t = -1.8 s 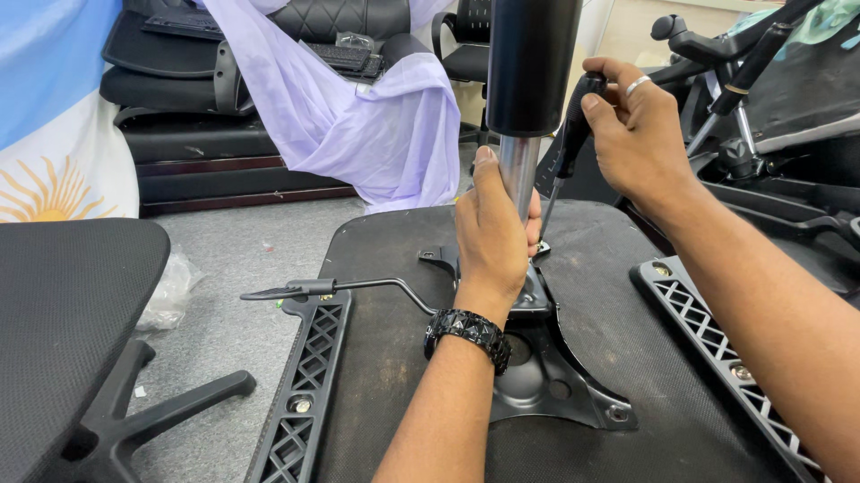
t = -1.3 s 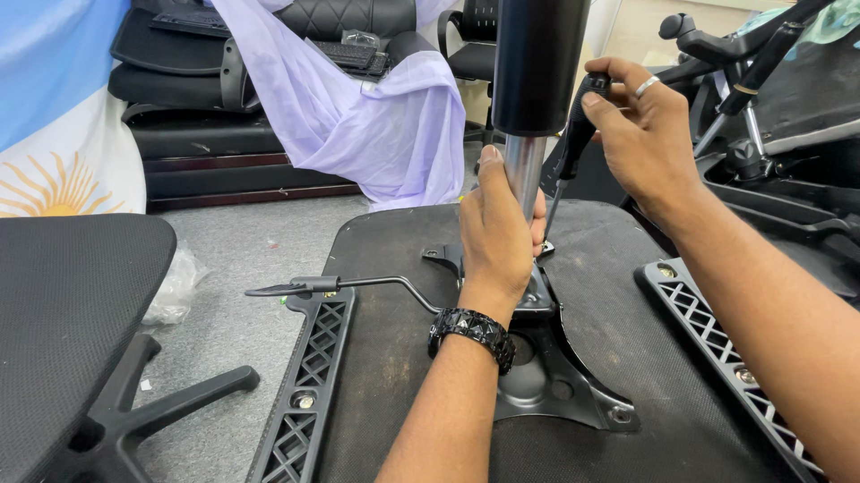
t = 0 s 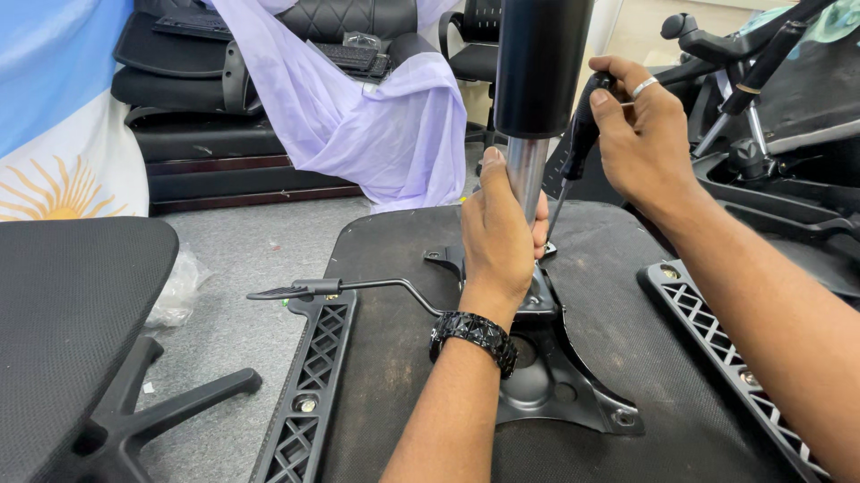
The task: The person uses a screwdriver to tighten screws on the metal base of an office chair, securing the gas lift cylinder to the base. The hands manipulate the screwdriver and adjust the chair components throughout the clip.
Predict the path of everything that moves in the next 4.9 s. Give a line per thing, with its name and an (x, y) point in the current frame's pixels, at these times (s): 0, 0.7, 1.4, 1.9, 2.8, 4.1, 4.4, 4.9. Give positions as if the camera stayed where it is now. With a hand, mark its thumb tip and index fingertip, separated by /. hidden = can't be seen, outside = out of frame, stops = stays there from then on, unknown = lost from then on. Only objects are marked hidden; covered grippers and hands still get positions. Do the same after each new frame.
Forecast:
right hand: (593, 94)/(591, 64) (592, 101)/(591, 67) (580, 94)/(599, 64) (575, 96)/(592, 71) (580, 89)/(584, 65) (576, 91)/(587, 64) (564, 92)/(582, 72) (579, 94)/(595, 73)

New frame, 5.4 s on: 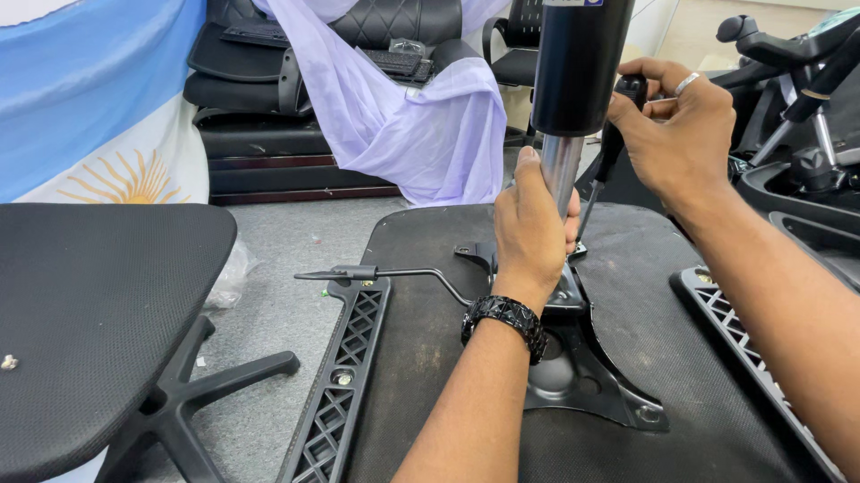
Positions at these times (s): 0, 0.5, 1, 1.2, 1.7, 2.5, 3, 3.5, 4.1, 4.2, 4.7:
right hand: (609, 101)/(622, 77) (627, 97)/(634, 68) (628, 99)/(644, 66) (628, 103)/(641, 68) (618, 93)/(630, 72) (618, 94)/(618, 70) (626, 91)/(622, 70) (624, 93)/(636, 70) (623, 97)/(636, 74) stops

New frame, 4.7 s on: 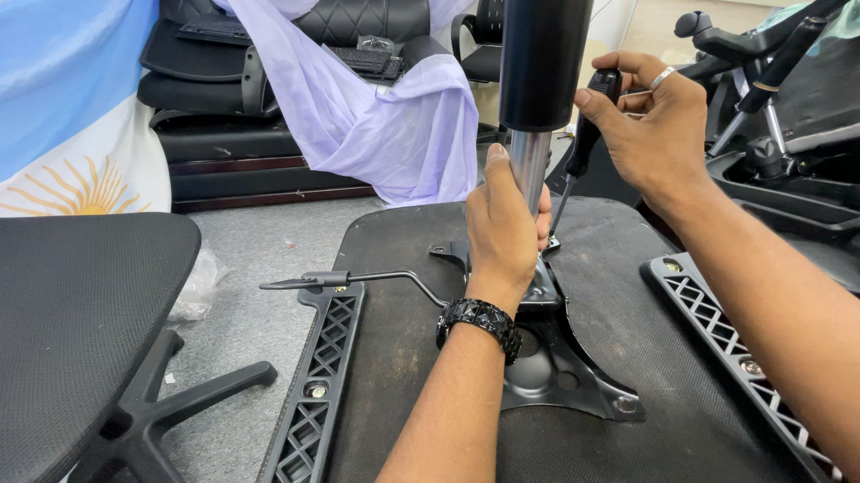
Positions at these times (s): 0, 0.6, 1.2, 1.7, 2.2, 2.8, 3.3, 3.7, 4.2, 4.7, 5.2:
right hand: (584, 96)/(595, 66) (586, 92)/(590, 58) (597, 93)/(607, 59) (614, 95)/(617, 59) (610, 96)/(623, 60) (572, 94)/(582, 64) (568, 97)/(580, 67) (586, 92)/(586, 61) (582, 92)/(597, 61) (601, 92)/(611, 72) (609, 87)/(616, 62)

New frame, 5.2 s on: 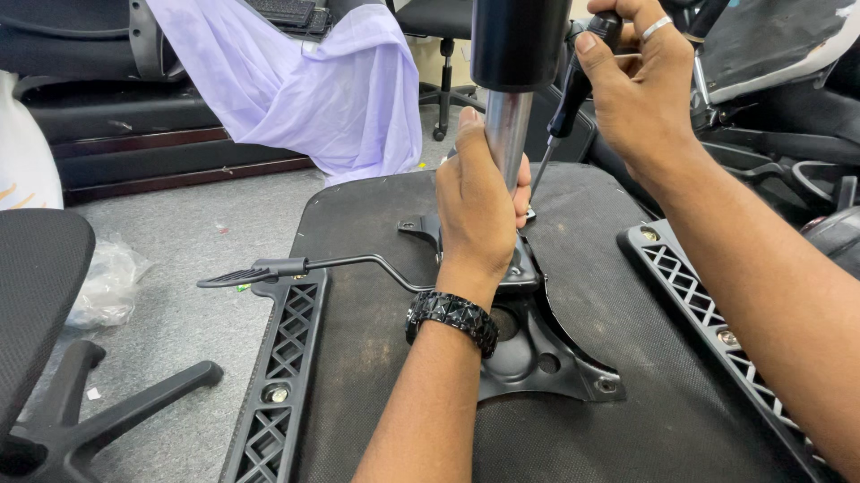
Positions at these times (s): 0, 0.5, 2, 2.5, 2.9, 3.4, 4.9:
black-handled screwdriver: (564, 115) (561, 111) (562, 113) (556, 114) (559, 117) (639, 159) outside
left hand: (460, 111)/(521, 181) (461, 112)/(522, 186) (460, 111)/(525, 184) (454, 113)/(516, 189) (450, 109)/(511, 185) (456, 109)/(518, 184) (557, 156)/(495, 150)
right hand: (581, 41)/(589, 13) (577, 40)/(590, 19) (575, 32)/(580, 14) (568, 46)/(579, 11) (573, 61)/(597, 4) (561, 116)/(576, 107) (817, 276)/(841, 283)

